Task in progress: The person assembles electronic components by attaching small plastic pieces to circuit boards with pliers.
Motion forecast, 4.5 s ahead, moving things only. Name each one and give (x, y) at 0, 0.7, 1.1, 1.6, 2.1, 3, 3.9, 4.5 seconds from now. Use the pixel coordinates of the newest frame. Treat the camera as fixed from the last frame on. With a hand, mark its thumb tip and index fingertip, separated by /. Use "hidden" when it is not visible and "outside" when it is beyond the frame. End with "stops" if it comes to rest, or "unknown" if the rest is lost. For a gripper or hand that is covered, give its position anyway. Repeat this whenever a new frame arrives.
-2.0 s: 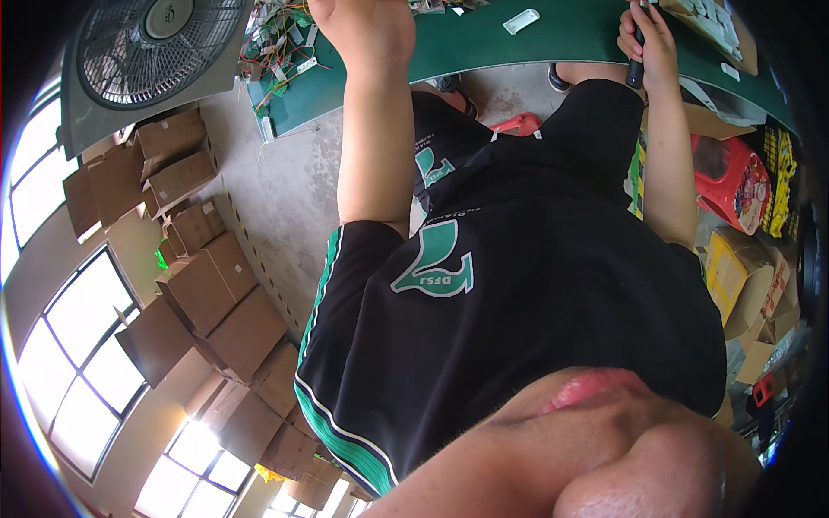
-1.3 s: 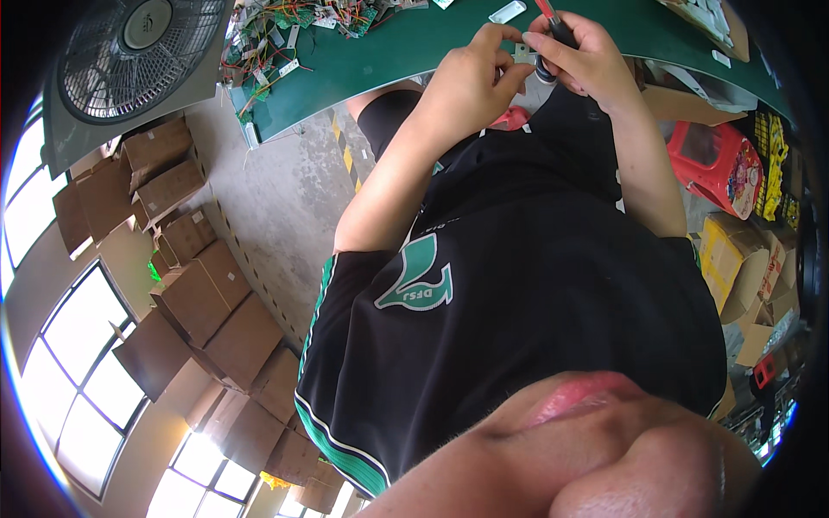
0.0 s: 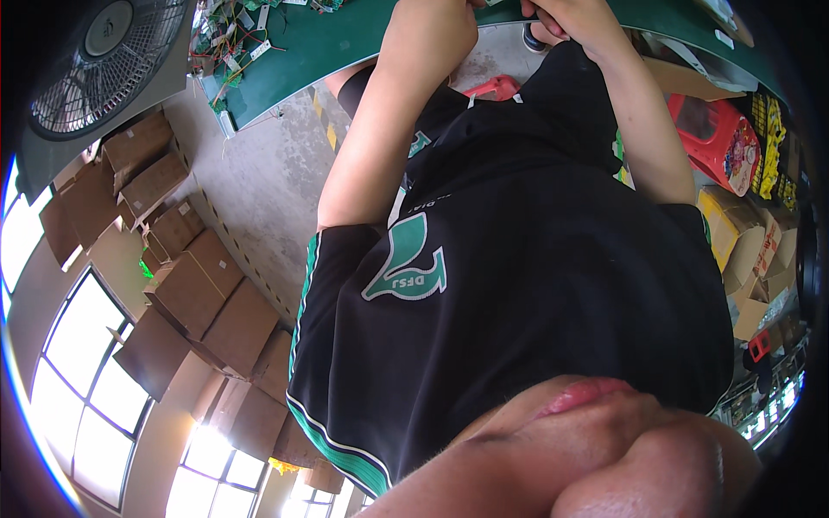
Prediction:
left hand: (470, 2)/(468, 3) outside outside outside outside (490, 23)/outside (494, 49)/outside unknown

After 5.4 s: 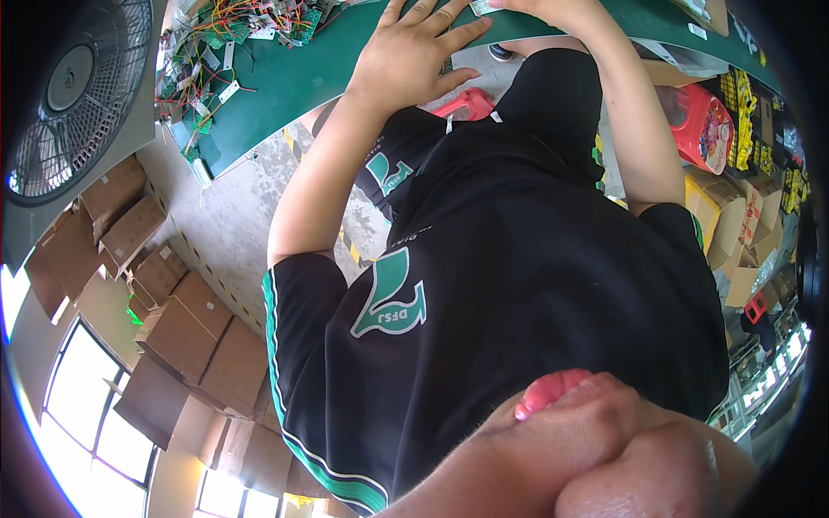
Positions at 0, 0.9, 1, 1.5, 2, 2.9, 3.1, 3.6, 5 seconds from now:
right hand: (500, 2)/outside outside outside outside outside outside outside/(516, 1) outside (568, 28)/(564, 13)

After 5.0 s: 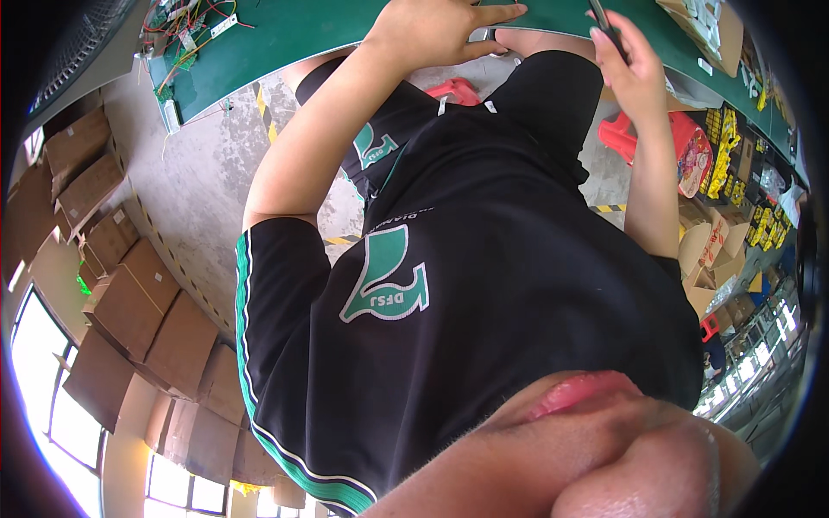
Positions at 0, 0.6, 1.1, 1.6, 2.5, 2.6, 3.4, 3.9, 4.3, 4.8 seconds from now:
small hammer with black grip: (605, 25) (592, 38) (593, 2) outside (634, 5) (636, 6) (624, 4) stops
small circuit board with wires: hidden hidden outside (537, 1) hidden hidden hidden hidden hidden hidden
right hand: (588, 32)/(587, 19) (588, 57)/(596, 38) (592, 32)/(596, 15) (578, 5)/outside (607, 20)/(602, 28) (608, 18)/(603, 25) (602, 16)/(597, 23) (602, 14)/(596, 18) stops

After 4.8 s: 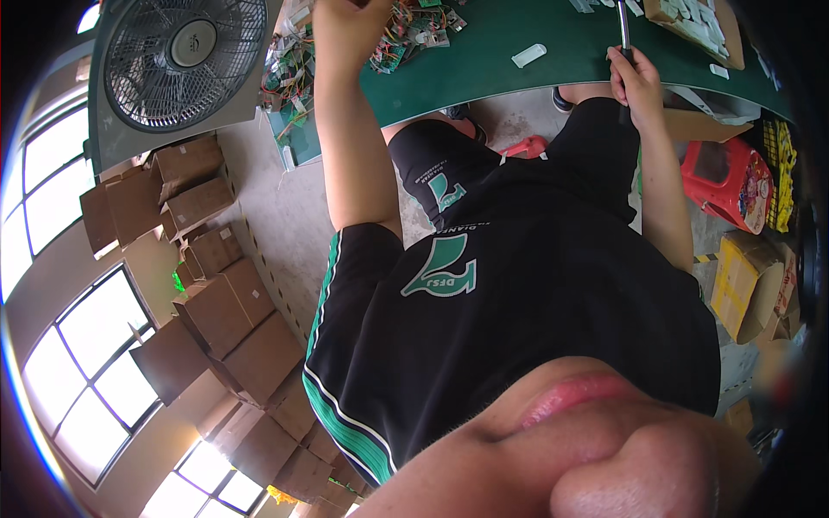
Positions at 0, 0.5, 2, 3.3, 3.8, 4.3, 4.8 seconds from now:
small hammer with black grip: (624, 32) (622, 33) (581, 90) (561, 82) (585, 101) hidden hidden
small circuit board with wires: hidden (503, 30) (551, 70) hidden hidden hidden hidden
left hand: outside outside/(390, 2) (534, 101)/(533, 89) (512, 73)/(503, 63) (515, 69)/(507, 53) (509, 79)/(512, 63) (505, 86)/(515, 62)
right hand: (611, 52)/(611, 57) (610, 54)/(608, 57) (564, 54)/(566, 67) (541, 44)/(558, 52) (537, 41)/(556, 46) (525, 42)/(550, 46) (526, 44)/(556, 44)

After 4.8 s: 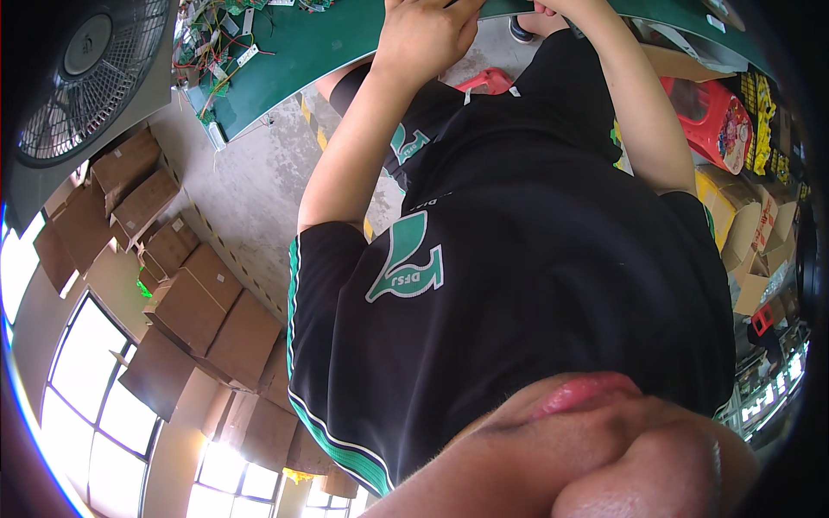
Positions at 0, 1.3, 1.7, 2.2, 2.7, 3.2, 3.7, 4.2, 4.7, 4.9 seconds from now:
left hand: (469, 13)/outside (482, 18)/outside (483, 9)/outside outside (467, 15)/outside (465, 28)/outside (460, 31)/outside (470, 36)/outside (453, 36)/outside (454, 37)/(491, 1)

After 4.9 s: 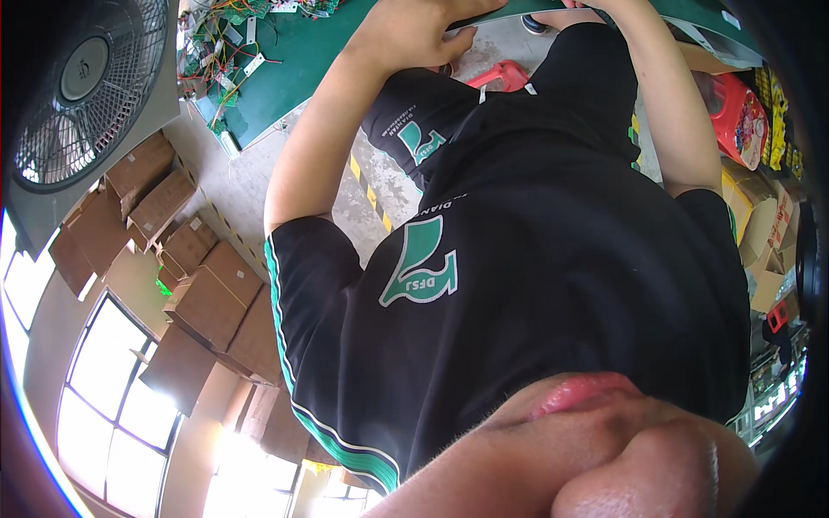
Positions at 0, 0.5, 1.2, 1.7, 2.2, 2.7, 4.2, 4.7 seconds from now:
small hammer with black grip: hidden (613, 12) hidden hidden outside (605, 13) (588, 38) (580, 38)
left hand: (467, 37)/outside (476, 39)/outside (481, 25)/(507, 0) unknown

